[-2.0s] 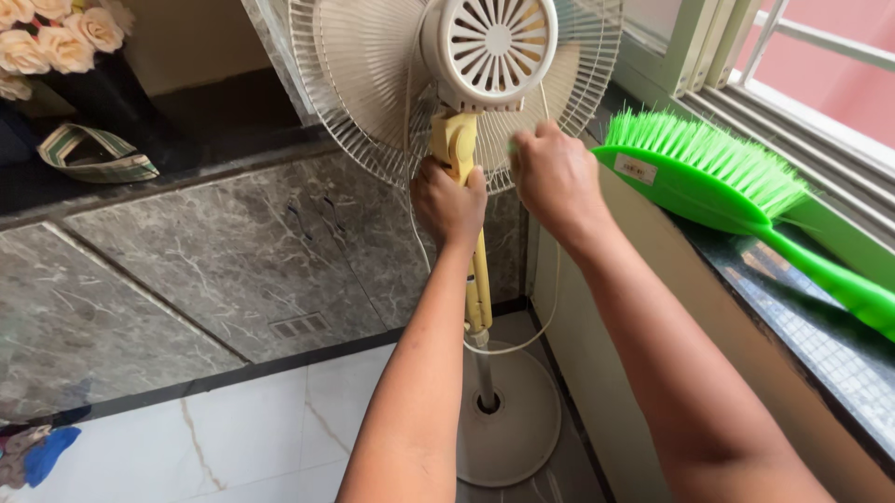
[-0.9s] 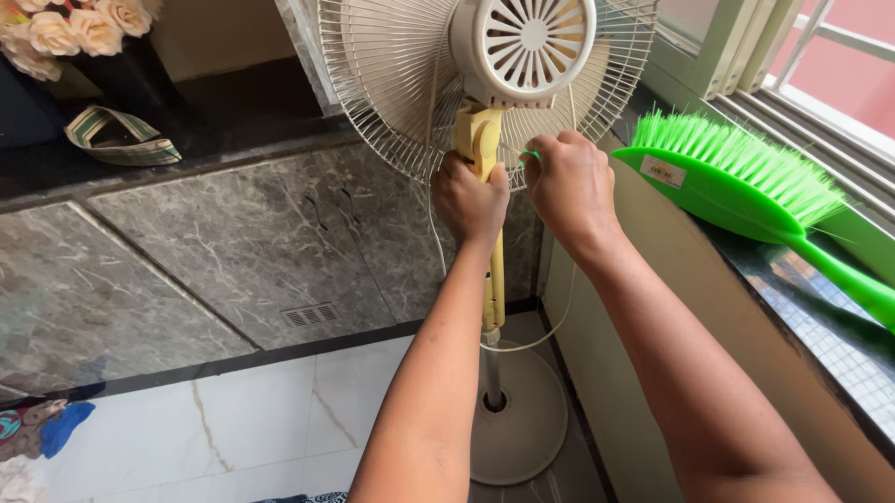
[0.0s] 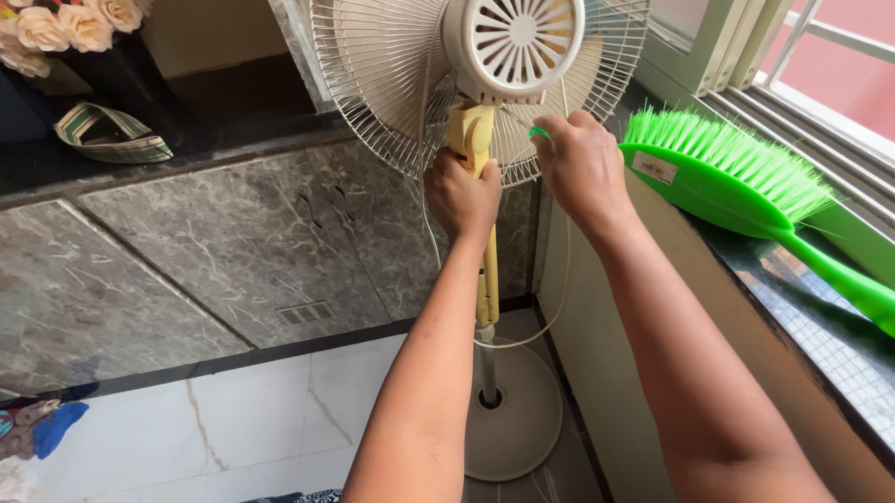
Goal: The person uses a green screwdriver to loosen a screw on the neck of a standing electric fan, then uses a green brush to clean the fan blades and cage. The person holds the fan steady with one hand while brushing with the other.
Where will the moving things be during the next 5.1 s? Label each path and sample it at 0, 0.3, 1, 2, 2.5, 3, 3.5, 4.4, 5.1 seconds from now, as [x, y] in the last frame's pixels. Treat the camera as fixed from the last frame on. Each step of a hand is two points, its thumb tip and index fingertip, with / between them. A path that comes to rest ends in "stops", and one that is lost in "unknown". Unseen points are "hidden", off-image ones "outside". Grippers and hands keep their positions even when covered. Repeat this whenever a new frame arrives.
small green-handled brush tool: [537, 131] [547, 111] [546, 128] [542, 158] [527, 139] [525, 140] [519, 166] [564, 118] [557, 137]
right hand: [534, 136]/[537, 124] [544, 118]/[551, 111] [550, 128]/[549, 128] [549, 152]/[544, 152] [526, 148]/[531, 148] [522, 151]/[528, 138] [518, 170]/[519, 161] [562, 123]/[577, 118] [557, 124]/[562, 124]

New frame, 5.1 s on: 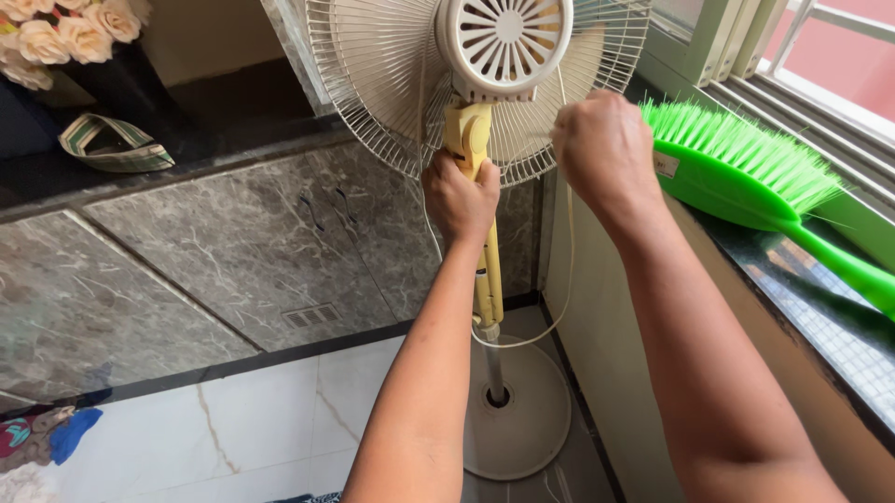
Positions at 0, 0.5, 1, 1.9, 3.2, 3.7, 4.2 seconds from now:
small green-handled brush tool: [555, 134] [542, 102] [543, 128] [533, 134] [564, 116] [551, 129] [535, 146]
right hand: [555, 121]/[560, 121] [543, 111]/[550, 100] [540, 121]/[547, 121] [531, 130]/[532, 121] [561, 129]/[565, 122] [548, 135]/[557, 131] [533, 147]/[541, 141]

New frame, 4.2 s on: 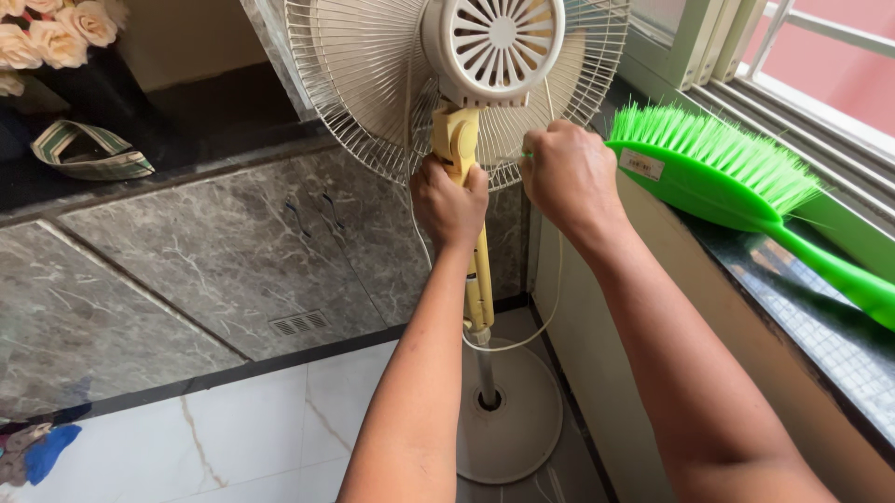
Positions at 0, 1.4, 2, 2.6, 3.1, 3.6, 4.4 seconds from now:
small green-handled brush tool: [526, 151] [539, 140] [537, 135] [535, 130] [542, 97] [543, 113] hidden
right hand: [524, 152]/[532, 145] [539, 143]/[541, 139] [533, 148]/[534, 143] [532, 130]/[540, 123] [543, 105]/[552, 95] [541, 118]/[554, 114] [553, 131]/[555, 141]

